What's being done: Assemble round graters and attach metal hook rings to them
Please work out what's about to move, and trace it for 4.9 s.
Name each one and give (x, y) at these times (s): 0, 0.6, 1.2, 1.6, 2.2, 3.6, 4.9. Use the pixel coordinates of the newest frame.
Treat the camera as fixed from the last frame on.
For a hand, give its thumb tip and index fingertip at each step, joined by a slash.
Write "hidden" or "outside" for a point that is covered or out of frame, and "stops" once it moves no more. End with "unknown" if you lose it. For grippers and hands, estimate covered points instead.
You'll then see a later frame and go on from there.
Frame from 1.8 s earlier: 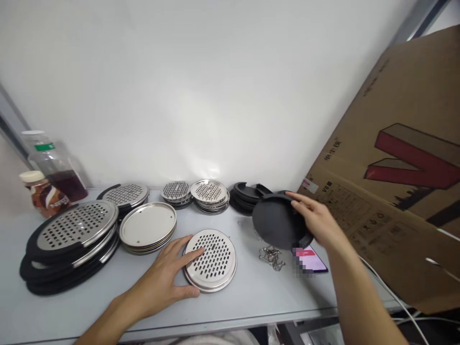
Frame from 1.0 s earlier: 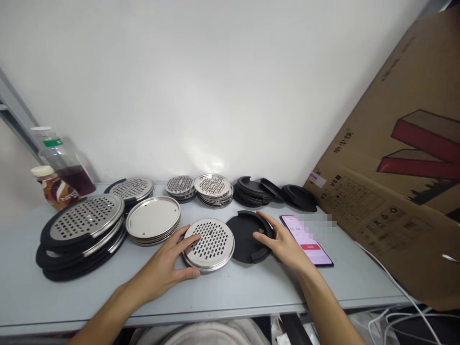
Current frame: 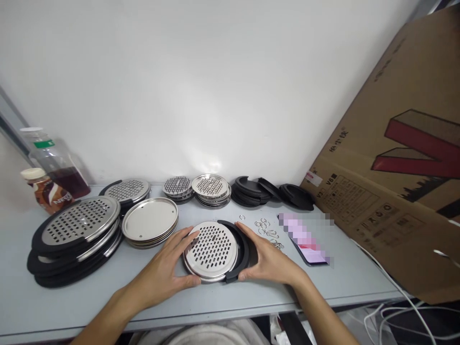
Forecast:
black round plastic cover: (238, 250) (237, 251) (238, 252) (234, 255) (234, 258) (212, 250) (210, 253)
left hand: (198, 276)/(199, 232) (197, 273)/(202, 238) (203, 272)/(207, 236) (205, 273)/(205, 235) (195, 263)/(198, 232) (197, 281)/(205, 238) (197, 277)/(205, 242)
right hand: (242, 281)/(238, 222) (235, 288)/(233, 223) (230, 288)/(228, 225) (228, 293)/(225, 227) (231, 299)/(225, 227) (239, 239)/(230, 228) (220, 300)/(219, 234)

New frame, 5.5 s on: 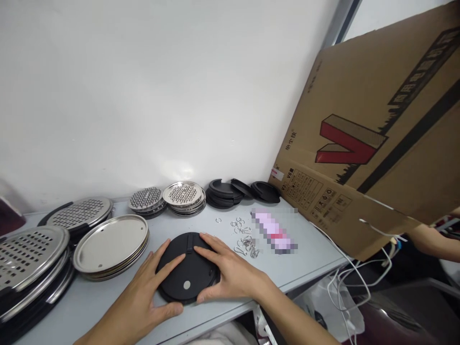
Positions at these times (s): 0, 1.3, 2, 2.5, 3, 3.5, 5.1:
small metal ring: hidden hidden (215, 230) (217, 227) (190, 242) (192, 245) (190, 242)
small metal hook: hidden (213, 231) (223, 220) (222, 218) (199, 240) (196, 246) (196, 241)
left hand: (172, 295)/(180, 256) (171, 300)/(181, 258) (214, 233)/(214, 227) (222, 224)/(220, 220) (187, 243)/(192, 236) (188, 245)/(196, 247) (192, 245)/(190, 238)
right hand: (200, 310)/(195, 247) (220, 239)/(211, 231) (226, 219)/(222, 218) (225, 215)/(220, 212) (203, 242)/(198, 238) (198, 250)/(194, 257) (200, 242)/(196, 241)

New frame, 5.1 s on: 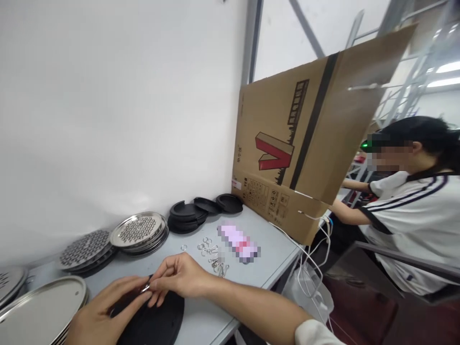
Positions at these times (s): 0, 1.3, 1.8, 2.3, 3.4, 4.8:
small metal ring: (144, 288) (144, 301) (145, 300) (150, 300) (152, 302) (145, 294)
small metal hook: (149, 286) (150, 298) (151, 297) (155, 297) (156, 301) (151, 291)
left hand: (147, 292)/(145, 284) (153, 300)/(150, 294) (153, 299)/(154, 292) (150, 303)/(156, 293) (151, 307)/(155, 296) (146, 297)/(149, 287)
right hand: (150, 286)/(152, 285) (151, 301)/(150, 304) (153, 302)/(154, 295) (155, 301)/(150, 295) (157, 298)/(161, 304) (151, 293)/(150, 306)

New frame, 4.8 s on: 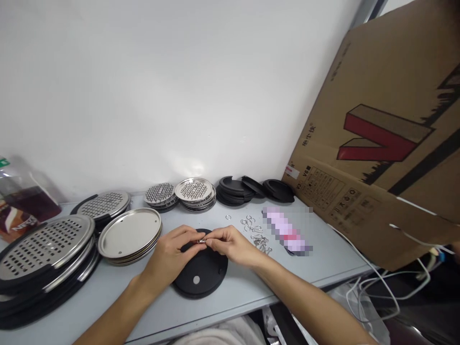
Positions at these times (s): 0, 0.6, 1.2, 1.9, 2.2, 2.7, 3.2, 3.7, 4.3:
black round plastic cover: (199, 266) (199, 266) (199, 266) (199, 266) (199, 263) (200, 274) stops
small metal ring: (201, 241) (201, 235) (204, 236) (202, 233) (212, 229) (203, 235) (197, 234) stops
small metal hook: (205, 241) (205, 236) (212, 234) (207, 240) (216, 230) (209, 236) (204, 234) stops
left hand: (201, 243)/(205, 237) (198, 238)/(200, 225) (198, 239)/(204, 237) (199, 241)/(202, 229) (193, 288)/(197, 238) (196, 299)/(194, 244) (190, 245)/(201, 234) (189, 245)/(201, 235) (189, 245)/(202, 237)
right hand: (206, 242)/(204, 251) (207, 236)/(204, 240) (204, 241)/(208, 230) (207, 235)/(206, 238) (216, 229)/(215, 233) (211, 236)/(207, 239) (205, 235)/(197, 237) stops

